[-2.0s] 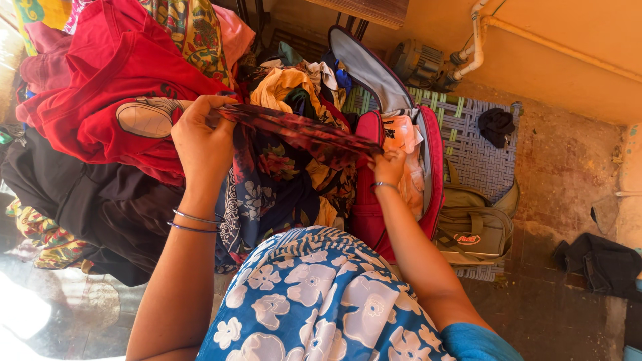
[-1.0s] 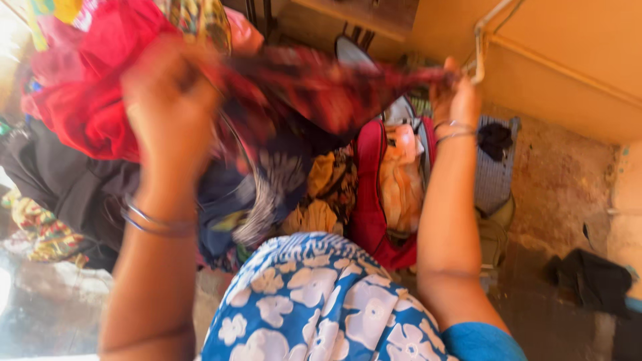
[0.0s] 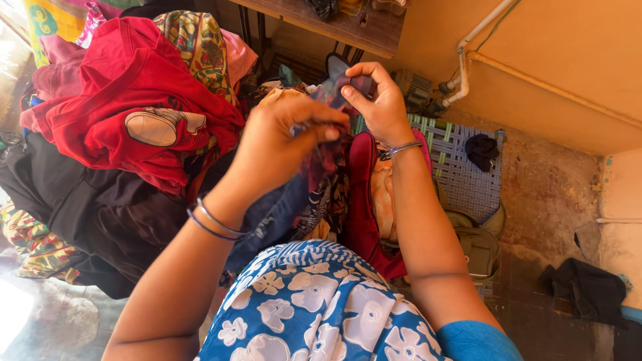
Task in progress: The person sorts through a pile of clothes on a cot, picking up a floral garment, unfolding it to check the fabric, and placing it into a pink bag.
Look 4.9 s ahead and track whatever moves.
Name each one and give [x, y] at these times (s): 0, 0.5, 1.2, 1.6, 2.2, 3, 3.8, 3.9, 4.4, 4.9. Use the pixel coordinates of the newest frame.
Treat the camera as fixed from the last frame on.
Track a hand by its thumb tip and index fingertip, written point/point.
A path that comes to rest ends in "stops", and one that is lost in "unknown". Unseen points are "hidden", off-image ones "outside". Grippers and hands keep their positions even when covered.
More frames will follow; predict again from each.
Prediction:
navy floral garment with red border: [299, 180] [299, 189] [284, 214] [282, 228] [351, 227] [320, 251] [310, 253] [310, 251] [299, 324] [305, 274]
left hand: [331, 137]/[341, 124] [315, 141]/[316, 132] [308, 158]/[304, 149] [308, 188]/[306, 155] [285, 245]/[287, 234] [178, 205]/[188, 185] unknown
right hand: [346, 90]/[350, 76] [341, 108]/[345, 88] [320, 147]/[331, 136] [329, 174]/[319, 175] [565, 160]/[576, 146] [555, 158]/[560, 143] outside outside [509, 206]/[510, 200] [342, 191]/[352, 180]

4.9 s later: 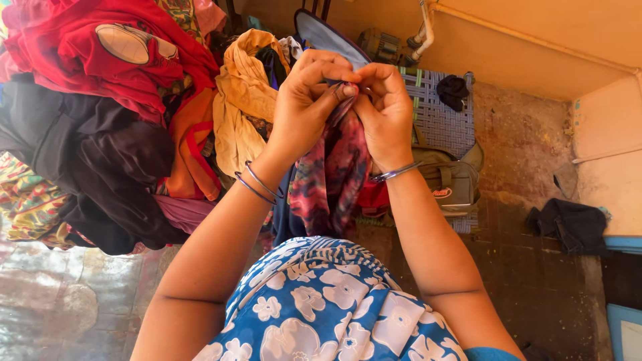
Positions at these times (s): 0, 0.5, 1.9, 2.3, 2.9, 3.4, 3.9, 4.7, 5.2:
navy floral garment with red border: [321, 175] [317, 173] [251, 113] [299, 86] [303, 91] [311, 135] [321, 148] [308, 136] [290, 119]
left hand: [354, 86]/[353, 78] [370, 71]/[350, 81] unknown
right hand: [351, 89]/[361, 74] [354, 128]/[361, 124] [392, 178]/[400, 159] [506, 12]/outside [520, 31]/[524, 23] [443, 56]/[451, 64] [352, 65]/[358, 62] [319, 118]/[341, 55] [335, 119]/[353, 109]

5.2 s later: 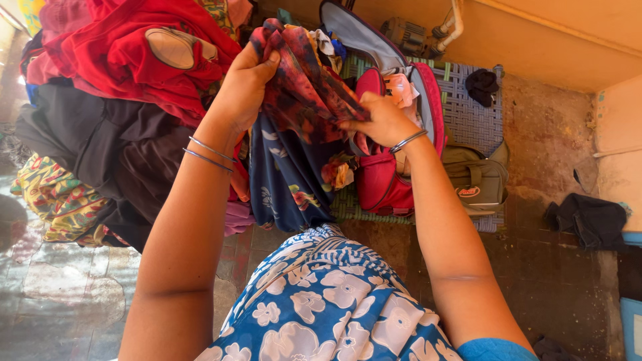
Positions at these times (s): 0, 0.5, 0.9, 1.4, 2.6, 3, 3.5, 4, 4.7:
navy floral garment with red border: [299, 130] [296, 105] [303, 133] [329, 119] [369, 136] [333, 113] [363, 107] [418, 87] [381, 92]
left hand: [278, 51]/[284, 30] [235, 60]/[234, 43] [256, 104]/[272, 93] [305, 18]/[315, 16] [357, 148]/[359, 158] [312, 27]/[330, 26] [316, 73]/[317, 60] [371, 100]/[380, 78] [339, 95]/[358, 62]
right hand: [344, 129]/[363, 119] [413, 33]/[408, 21] [391, 106]/[374, 77] [386, 114]/[380, 83] [374, 90]/[350, 66] [416, 88]/[376, 81] [458, 20]/[439, 21] outside outside

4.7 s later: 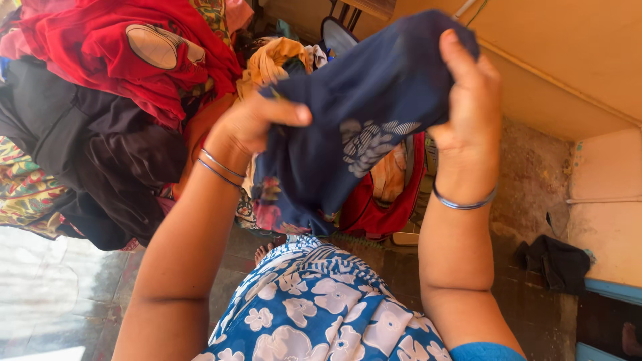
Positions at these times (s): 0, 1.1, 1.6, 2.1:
navy floral garment with red border: [351, 120] [326, 104] [302, 72] [338, 22]
left hand: [309, 118]/[333, 88] [268, 42]/[289, 27] unknown
right hand: [450, 34]/[433, 27] [447, 49]/[439, 21] outside [496, 31]/[513, 28]

